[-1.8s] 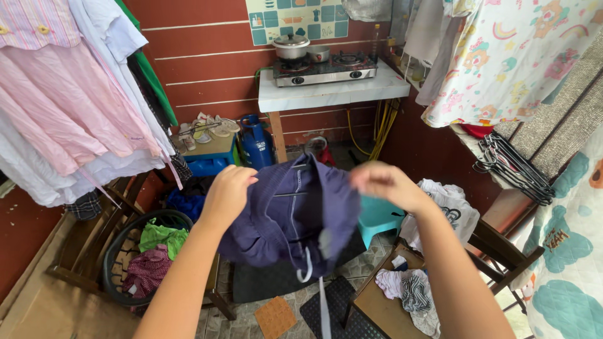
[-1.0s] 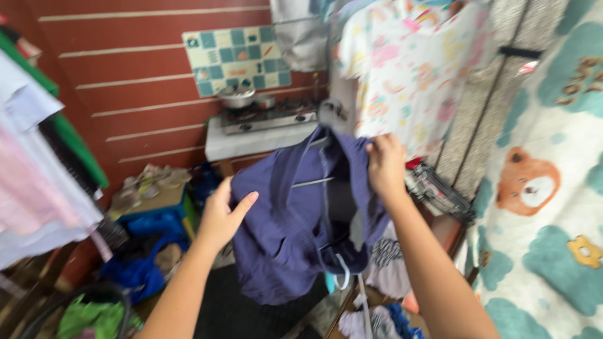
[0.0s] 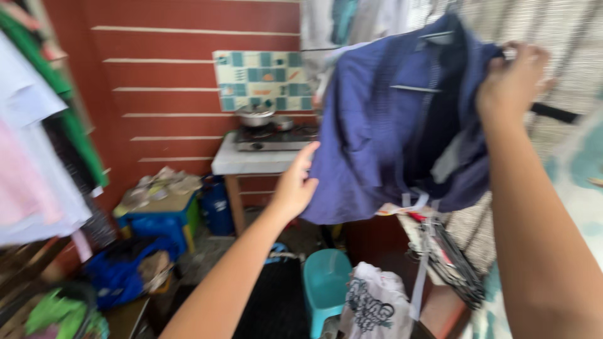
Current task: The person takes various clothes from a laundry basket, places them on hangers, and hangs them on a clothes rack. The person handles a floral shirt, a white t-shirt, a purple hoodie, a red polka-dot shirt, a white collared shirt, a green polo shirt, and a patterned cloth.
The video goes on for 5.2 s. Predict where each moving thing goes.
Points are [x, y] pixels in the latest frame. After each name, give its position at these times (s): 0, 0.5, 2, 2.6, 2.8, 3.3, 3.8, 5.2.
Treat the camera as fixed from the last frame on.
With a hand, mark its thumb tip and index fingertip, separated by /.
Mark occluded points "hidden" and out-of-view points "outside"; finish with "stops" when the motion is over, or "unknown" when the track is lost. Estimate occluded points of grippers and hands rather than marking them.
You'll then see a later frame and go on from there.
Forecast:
navy-purple drawstring garment: [400, 127] [399, 164] stops
red polka-dot garment: outside outside [57, 334] [48, 321] outside outside outside outside
left hand: [316, 182]/[317, 144] [235, 236]/[225, 199] outside outside outside [19, 331]/[25, 316] [109, 323]/[96, 296] [184, 297]/[174, 296]
right hand: [496, 63]/[508, 47] [294, 161]/[305, 125] outside/[81, 337] [63, 309]/[66, 301] [19, 304]/[20, 293] outside [138, 302]/[138, 277] [213, 321]/[218, 297]

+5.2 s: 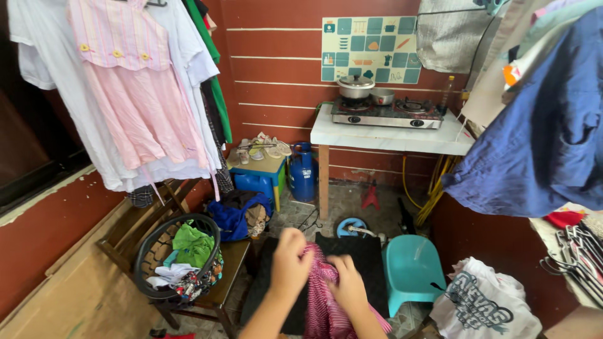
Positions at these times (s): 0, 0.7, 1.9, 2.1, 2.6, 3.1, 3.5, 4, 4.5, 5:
red polka-dot garment: [325, 301] [268, 289] [308, 322] [351, 320] outside [499, 333] [483, 338] [401, 310] [294, 291] [250, 301]
gray plastic hanger: hidden hidden hidden hidden hidden hidden [595, 286] [443, 282] [334, 265] [305, 259]
left hand: [309, 251]/[302, 249] [214, 253]/[215, 248] [275, 262]/[278, 253] [323, 262]/[331, 240] [445, 289]/[453, 259] [490, 309]/[500, 284] [465, 307]/[475, 285] [366, 243]/[380, 230] [312, 242]/[322, 233] [269, 229]/[264, 229]
right hand: [324, 279]/[329, 259] [331, 262]/[333, 256] [392, 293]/[386, 281] [448, 304]/[442, 294] [559, 334]/[552, 331] [590, 308]/[594, 299] outside [494, 318]/[496, 309] [357, 290]/[355, 278] [331, 287]/[338, 264]

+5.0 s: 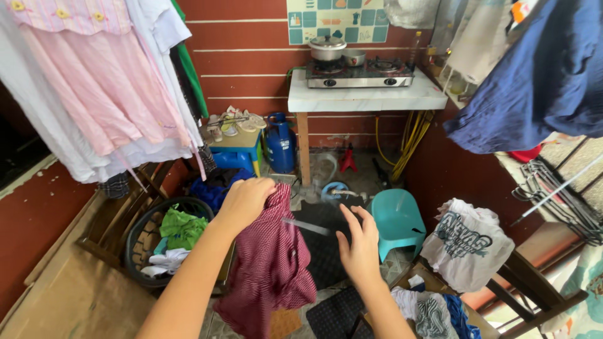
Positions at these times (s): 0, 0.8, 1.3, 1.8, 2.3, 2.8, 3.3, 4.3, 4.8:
red polka-dot garment: [267, 264] [298, 263] [330, 251] [434, 231] [593, 156] [602, 127] [598, 139] stops
gray plastic hanger: [311, 217] [320, 210] [347, 191] [435, 160] outside outside outside hidden hidden
white collared shirt: [166, 263] [166, 263] [166, 263] [166, 263] [166, 263] [166, 263] [166, 263] [166, 263] [179, 248]
left hand: [275, 192]/[269, 193] [248, 224]/[246, 219] [306, 203]/[302, 199] [383, 156]/[377, 152] [581, 108]/[599, 55] [572, 116]/[598, 74] [439, 205]/[449, 184] [145, 278]/[127, 251] [167, 270]/[148, 254]
right hand: [342, 236]/[347, 214] [365, 205]/[346, 198] [375, 182]/[365, 167] [475, 157]/[479, 150] outside outside [465, 168]/[493, 135] [211, 239]/[202, 213] [199, 264]/[194, 256]

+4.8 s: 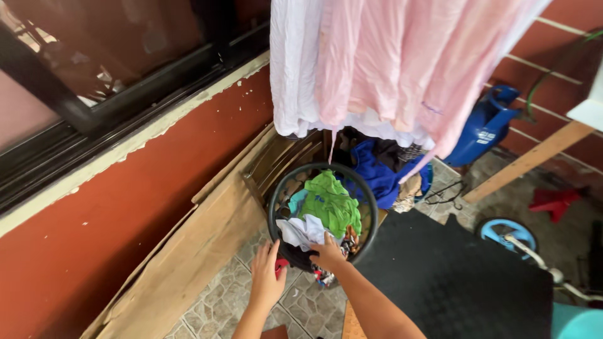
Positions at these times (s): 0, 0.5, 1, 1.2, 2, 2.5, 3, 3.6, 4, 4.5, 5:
white collared shirt: [301, 232] [308, 211] outside outside outside outside outside outside hidden hidden outside
left hand: [285, 269]/[276, 241] [279, 267]/[269, 238] [281, 249]/[275, 241] [315, 286]/[308, 274] outside outside outside outside outside outside outside
right hand: [311, 260]/[309, 245] [327, 219]/[323, 214] [405, 262]/[415, 256] [480, 306]/[485, 311] outside outside outside outside outside outside outside

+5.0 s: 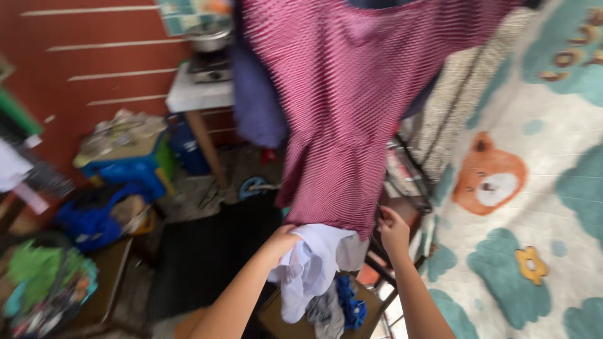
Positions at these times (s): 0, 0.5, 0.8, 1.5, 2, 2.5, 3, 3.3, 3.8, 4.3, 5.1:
white collared shirt: [309, 264] [182, 327] outside [73, 335] [92, 322] outside outside outside outside outside outside
black plastic hanger: [381, 215] [233, 260] [175, 284] [111, 311] [130, 291] [100, 322] [147, 293] [164, 278] [115, 281] [51, 310] [26, 312]
left hand: [302, 237]/[307, 233] [167, 282]/[166, 269] [85, 299]/[84, 285] [26, 308]/[34, 282] [35, 295]/[47, 272] [72, 296]/[77, 271] [57, 299]/[60, 286] [58, 309]/[58, 291] [13, 337]/[6, 324] outside outside
right hand: [380, 219]/[382, 208] [267, 277]/[268, 270] [227, 297]/[222, 284] [178, 309]/[169, 295] [187, 294]/[178, 282] [156, 321]/[146, 307] [187, 273]/[177, 269] [177, 334]/[185, 322] [160, 315]/[158, 311] [135, 245]/[134, 246] [64, 295]/[66, 284]

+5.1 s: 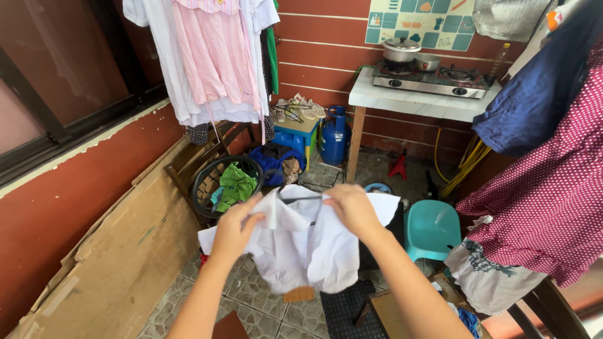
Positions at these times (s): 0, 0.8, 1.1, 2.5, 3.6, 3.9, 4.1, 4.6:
white collared shirt: [301, 240] [314, 233] [322, 259] outside outside outside outside outside
black plastic hanger: [300, 202] [316, 203] [335, 217] outside outside stops
left hand: [256, 214]/[253, 199] [280, 202]/[279, 194] [305, 215]/[304, 209] outside outside outside outside outside
right hand: [325, 202]/[326, 195] [351, 199]/[347, 191] [356, 220]/[355, 210] outside outside outside outside outside

